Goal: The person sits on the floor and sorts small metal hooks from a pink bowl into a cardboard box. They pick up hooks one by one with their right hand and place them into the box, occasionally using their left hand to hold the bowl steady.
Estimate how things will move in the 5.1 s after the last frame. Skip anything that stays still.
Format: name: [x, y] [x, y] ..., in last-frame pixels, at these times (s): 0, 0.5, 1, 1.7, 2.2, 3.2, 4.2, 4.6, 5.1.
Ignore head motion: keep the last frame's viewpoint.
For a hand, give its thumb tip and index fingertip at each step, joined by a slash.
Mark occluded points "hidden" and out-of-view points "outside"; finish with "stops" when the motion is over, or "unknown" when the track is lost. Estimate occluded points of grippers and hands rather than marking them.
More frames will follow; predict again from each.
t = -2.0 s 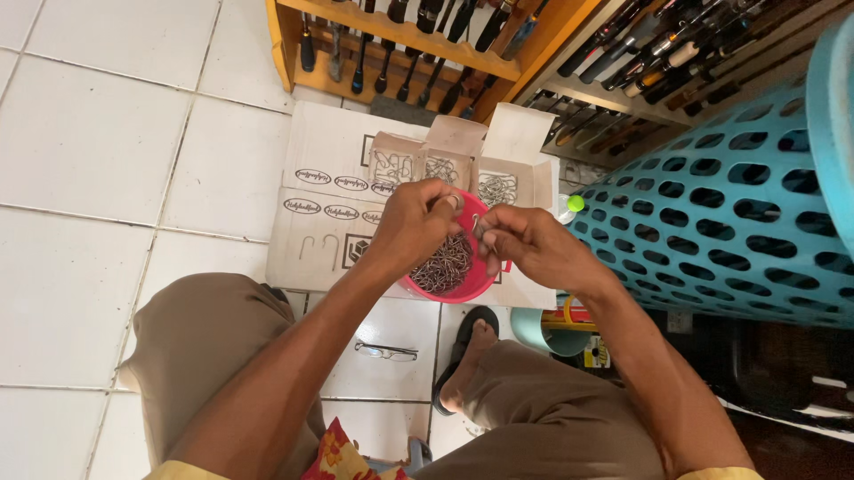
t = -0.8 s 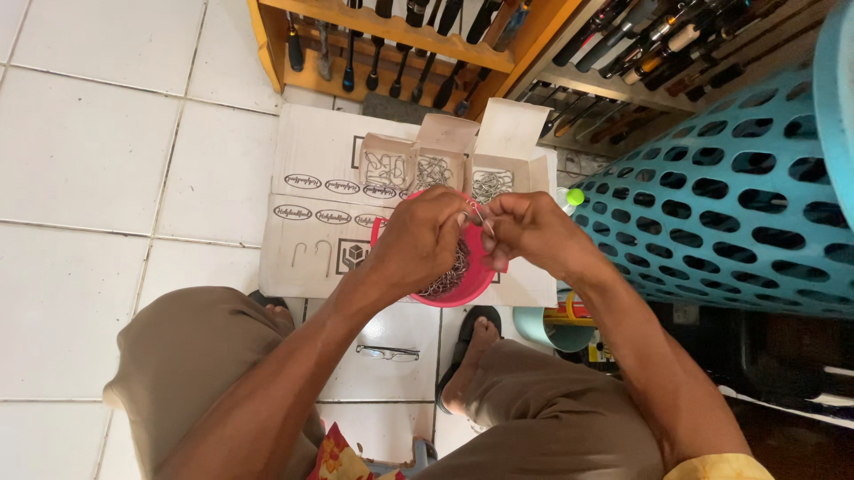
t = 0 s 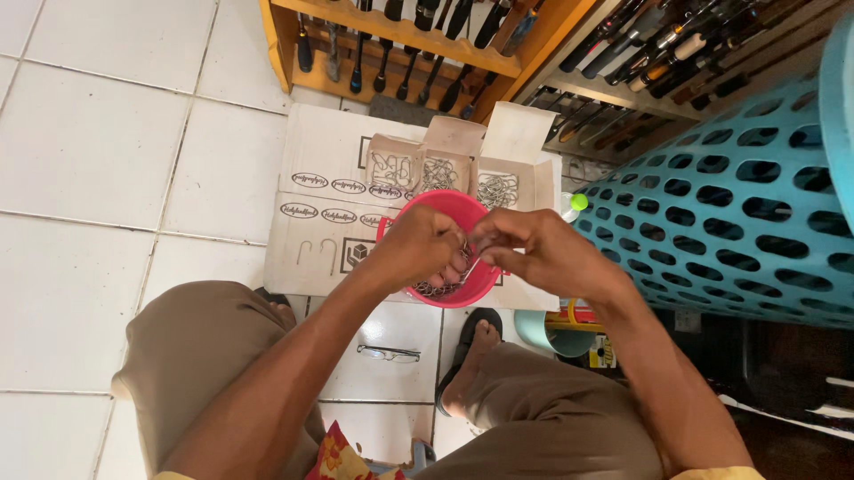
silver fishing hook: [471, 265] [458, 262] [525, 179] hidden hidden hidden hidden hidden hidden
silver fishing hook: [463, 248] [462, 244] hidden hidden hidden [460, 243] [446, 205] stops
silver fishing hook: hidden hidden hidden hidden hidden [465, 244] [537, 173] hidden hidden
left hand: [459, 239]/[468, 248] [459, 248]/[468, 259] [441, 196]/[449, 210] [432, 188]/[445, 204] [436, 191]/[445, 210] [450, 242]/[461, 252] [440, 209]/[452, 213] [438, 201]/[452, 203] [440, 203]/[452, 212]
right hand: [487, 261]/[467, 244] [474, 255]/[463, 230] [535, 189]/[534, 179] [433, 280]/[453, 274] [471, 260]/[467, 262] [480, 234]/[463, 237] [544, 186]/[537, 171] [468, 251]/[446, 244] [431, 274]/[435, 267]

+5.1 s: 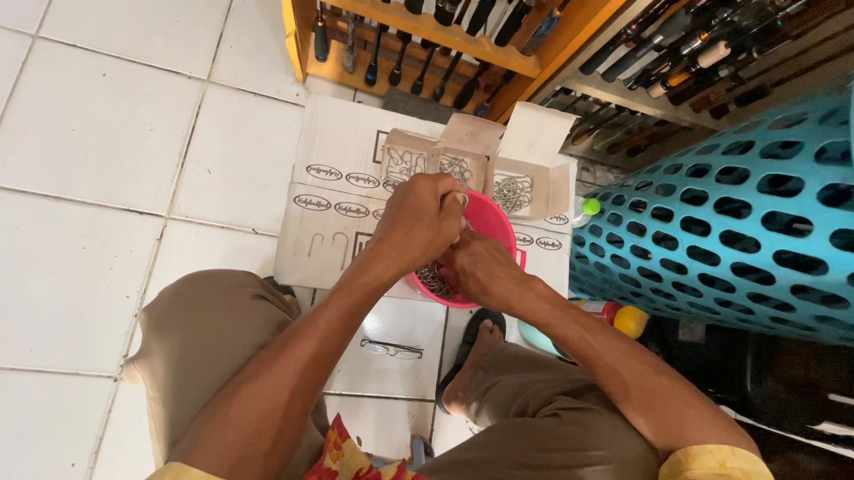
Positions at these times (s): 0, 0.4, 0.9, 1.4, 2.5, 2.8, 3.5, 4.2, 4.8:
silver fishing hook: [463, 200] [463, 201] [462, 204] [471, 224] [465, 200] [463, 200] [465, 202] [464, 211] [468, 225]
silver fishing hook: hidden hidden [474, 240] [473, 234] [542, 177] hidden hidden hidden hidden
left hand: [457, 201]/[468, 210] [456, 201]/[469, 208] [455, 203]/[466, 217] [470, 222]/[480, 232] [458, 200]/[470, 210] [457, 198]/[471, 205] [456, 201]/[469, 207] [462, 211]/[471, 228] [466, 226]/[475, 237]
right hand: [441, 271]/[445, 264] [440, 275]/[435, 275] [484, 244]/[473, 245] [487, 228]/[483, 224] [549, 185]/[547, 175] [513, 213]/[495, 201] [435, 264]/[433, 262] [490, 238]/[480, 234] [480, 234]/[475, 227]

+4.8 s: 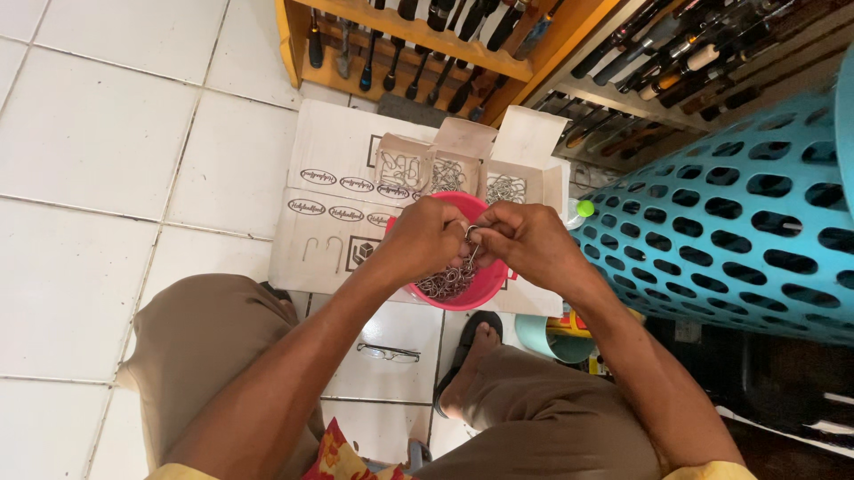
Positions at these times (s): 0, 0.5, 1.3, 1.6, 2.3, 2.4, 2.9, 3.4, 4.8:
silver fishing hook: [463, 228] [459, 212] hidden hidden hidden hidden [458, 201] [478, 238] [466, 212]
silver fishing hook: [471, 247] [534, 183] hidden hidden hidden hidden hidden hidden hidden
silver fishing hook: hidden hidden hidden hidden hidden hidden [480, 250] [482, 249] [531, 209]
left hand: [461, 228]/[470, 240] [456, 208]/[467, 220] [451, 197]/[465, 206] [442, 188]/[455, 192] [443, 192]/[457, 197] [446, 193]/[458, 200] [450, 198]/[462, 205] [473, 232]/[485, 241] [459, 212]/[471, 215]
right hand: [475, 237]/[470, 230] [537, 189]/[537, 188] [514, 192]/[508, 184] [443, 255]/[430, 250] [436, 257]/[437, 259] [440, 263]/[441, 263] [491, 263]/[477, 237] [490, 246]/[489, 234] [540, 216]/[534, 203]

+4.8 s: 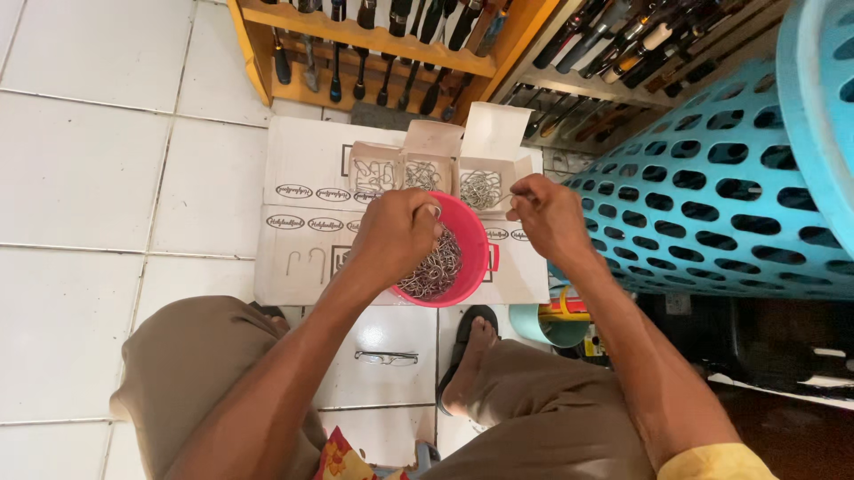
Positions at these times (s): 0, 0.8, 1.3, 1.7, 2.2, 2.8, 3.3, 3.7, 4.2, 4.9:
silver fishing hook: hidden hidden hidden hidden hidden hidden hidden [453, 256] [444, 239] [454, 216]
left hand: [429, 212]/[442, 213] [423, 202]/[436, 204] [419, 198]/[432, 205] [417, 199]/[431, 200] [417, 199]/[431, 201] [411, 196]/[428, 198] [417, 202]/[426, 210] [419, 210]/[428, 223] [433, 224]/[445, 234] [421, 204]/[436, 209]
right hand: [512, 207]/[505, 194] [454, 260]/[431, 254] [458, 276]/[435, 274] [437, 259]/[439, 258] [419, 240]/[426, 237] [426, 256]/[429, 253] [460, 234]/[447, 230] [460, 250]/[451, 250] [459, 237]/[448, 231] [478, 200]/[471, 191]

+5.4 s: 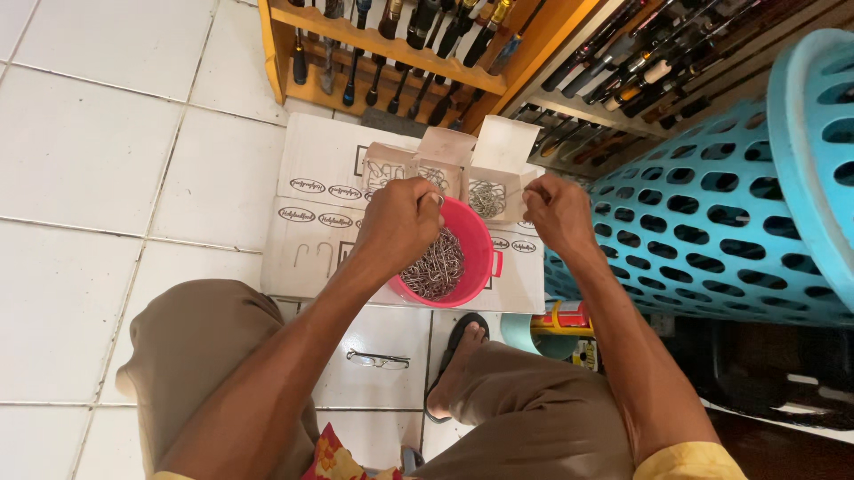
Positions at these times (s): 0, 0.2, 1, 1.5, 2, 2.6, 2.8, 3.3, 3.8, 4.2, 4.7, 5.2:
silver fishing hook: hidden hidden hidden hidden hidden hidden hidden [462, 251] [457, 249] [454, 249] [466, 235] [464, 231]
left hand: [433, 200]/[444, 206] [431, 198]/[443, 204] [433, 195]/[444, 201] [434, 197]/[442, 206] [435, 197]/[445, 202] [435, 197]/[445, 198] [432, 194]/[442, 200] [430, 207]/[440, 218] [444, 229]/[455, 242] [453, 237]/[464, 242] [449, 235]/[457, 234] [443, 219]/[454, 226]
right hand: [524, 197]/[521, 194] [518, 191]/[517, 185] [441, 270]/[424, 267] [450, 274]/[445, 271] [417, 270]/[426, 269] [417, 274]/[423, 276] [422, 281]/[423, 279] [472, 251]/[457, 248] [468, 248]/[455, 240] [470, 235]/[461, 224] [479, 224]/[465, 229] [481, 224]/[474, 217]

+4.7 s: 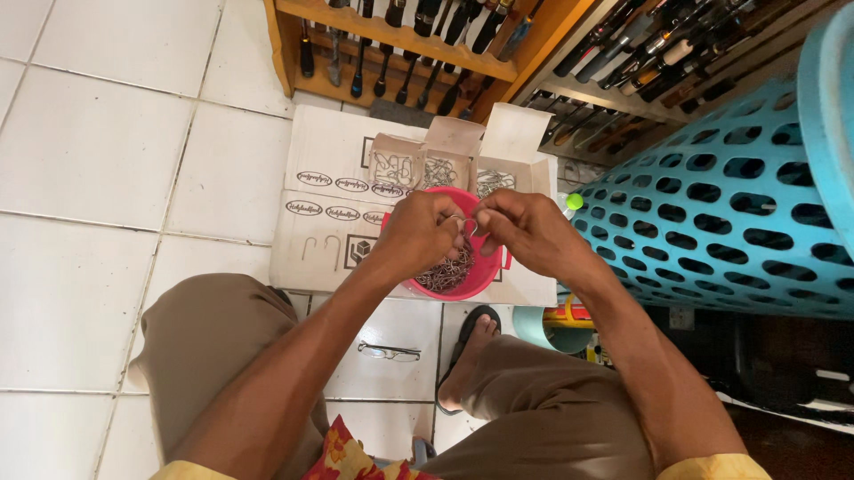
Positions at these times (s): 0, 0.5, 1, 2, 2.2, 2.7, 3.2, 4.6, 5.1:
silver fishing hook: hidden hidden hidden hidden hidden hidden [457, 228] [480, 184] hidden
left hand: [457, 225]/[465, 225] [450, 209]/[461, 217] [430, 182]/[445, 190] [429, 178]/[443, 180] [427, 179]/[441, 181] [429, 181]/[443, 187] [434, 192]/[445, 200] [410, 167]/[426, 167] [408, 165]/[425, 162]
right hand: [486, 214]/[473, 219] [489, 214]/[482, 206] [539, 187]/[541, 178] [413, 238]/[418, 239] [414, 238]/[420, 241] [427, 257]/[429, 253] [467, 238]/[452, 209] [478, 187]/[480, 187] [444, 188]/[439, 191]

